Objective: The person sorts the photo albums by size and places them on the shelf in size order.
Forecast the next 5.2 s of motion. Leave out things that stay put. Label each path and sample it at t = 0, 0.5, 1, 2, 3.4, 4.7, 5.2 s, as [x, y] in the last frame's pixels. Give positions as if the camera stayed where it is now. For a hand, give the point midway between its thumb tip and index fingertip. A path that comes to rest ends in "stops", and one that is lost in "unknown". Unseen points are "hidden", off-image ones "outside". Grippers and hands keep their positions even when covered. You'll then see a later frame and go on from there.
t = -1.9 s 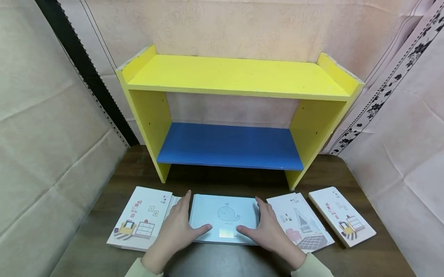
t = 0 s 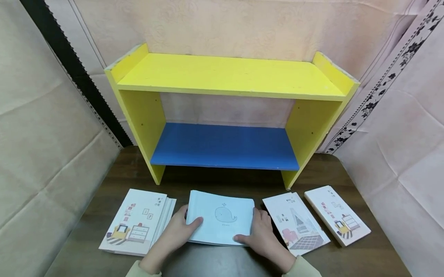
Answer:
light blue whale album stack: [221, 219] [220, 219] [218, 214] [218, 205] [235, 152] [237, 118] [238, 104]
left hand: [195, 211] [193, 211] [190, 206] [186, 200] [193, 167] [190, 139] [188, 122]
right hand: [243, 222] [243, 221] [242, 216] [245, 208] [268, 167] [278, 141] [286, 127]

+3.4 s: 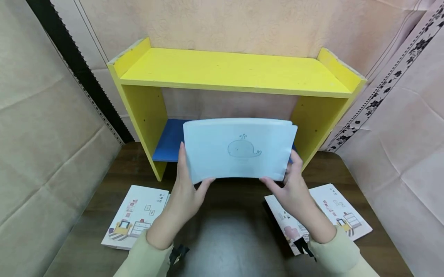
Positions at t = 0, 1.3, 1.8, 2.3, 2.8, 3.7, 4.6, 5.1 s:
light blue whale album stack: [238, 149] [241, 115] [242, 100] [244, 88] [245, 77] [244, 69] stops
left hand: [197, 164] [194, 135] [192, 118] [193, 96] [198, 80] [202, 73] [225, 172] [242, 196]
right hand: [272, 164] [283, 138] [292, 124] [296, 105] [294, 87] [294, 85] [279, 170] [287, 191]

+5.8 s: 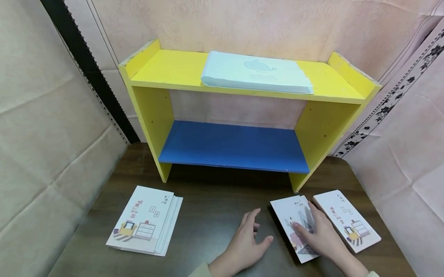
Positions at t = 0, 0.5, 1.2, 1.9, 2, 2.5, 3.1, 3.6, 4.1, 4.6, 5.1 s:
white album stack with tower drawing: [299, 227] [299, 227] [294, 229] [293, 230] [293, 230] [292, 229] [286, 229] [282, 218] [281, 203] [274, 197] [264, 183]
left hand: [265, 221] [266, 225] [275, 225] [271, 225] [271, 225] [269, 226] [262, 223] [260, 212] [265, 208] [258, 201] [247, 187]
right hand: [300, 211] [299, 217] [301, 216] [306, 214] [306, 214] [303, 215] [296, 213] [295, 202] [296, 191] [289, 192] [279, 202]

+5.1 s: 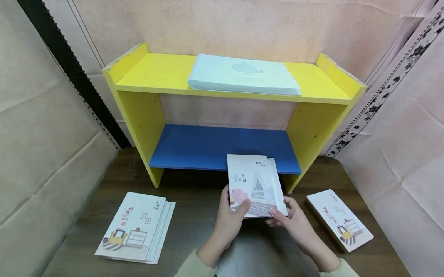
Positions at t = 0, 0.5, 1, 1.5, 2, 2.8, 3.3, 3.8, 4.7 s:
white album stack with tower drawing: [255, 186] [262, 181] [270, 175] [274, 168] [275, 161] [275, 153] [274, 150] stops
left hand: [239, 190] [248, 192] [251, 184] [258, 179] [261, 177] [263, 172] [263, 170] [263, 168] [272, 192]
right hand: [272, 204] [278, 200] [288, 192] [291, 186] [291, 181] [288, 176] [286, 173] [284, 169] [315, 193]

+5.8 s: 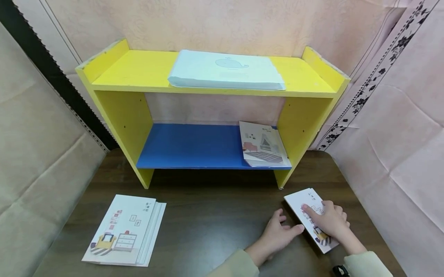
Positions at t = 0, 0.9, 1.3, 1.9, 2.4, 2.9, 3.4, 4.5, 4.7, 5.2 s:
white album stack with furniture drawing: [315, 219] [306, 223] [295, 223] [254, 213] [229, 205] [218, 196] [219, 188] [220, 170] [221, 169] [223, 164]
left hand: [291, 217] [290, 219] [279, 221] [236, 210] [215, 203] [202, 194] [204, 192] [202, 184] [202, 182] [205, 178]
right hand: [314, 205] [314, 208] [303, 206] [266, 194] [247, 189] [234, 199] [234, 197] [234, 189] [235, 186] [236, 183]

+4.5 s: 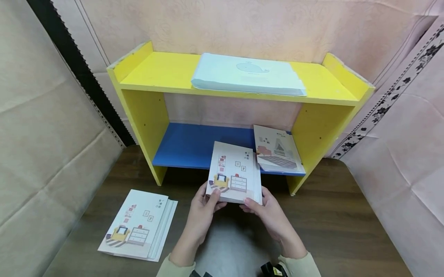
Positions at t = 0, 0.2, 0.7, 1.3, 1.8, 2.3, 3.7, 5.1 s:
white album stack with furniture drawing: [234, 172] [235, 171] [237, 167] [237, 158] [237, 151] stops
fanned white album stack with furniture drawing: [137, 225] [137, 225] [137, 225] [137, 225] [137, 225] [137, 225] [137, 225] [152, 225]
left hand: [216, 184] [216, 183] [219, 179] [221, 170] [221, 164] [223, 161] [163, 198] [139, 209]
right hand: [246, 192] [248, 189] [249, 186] [249, 177] [248, 172] [247, 170] [191, 207] [181, 216]

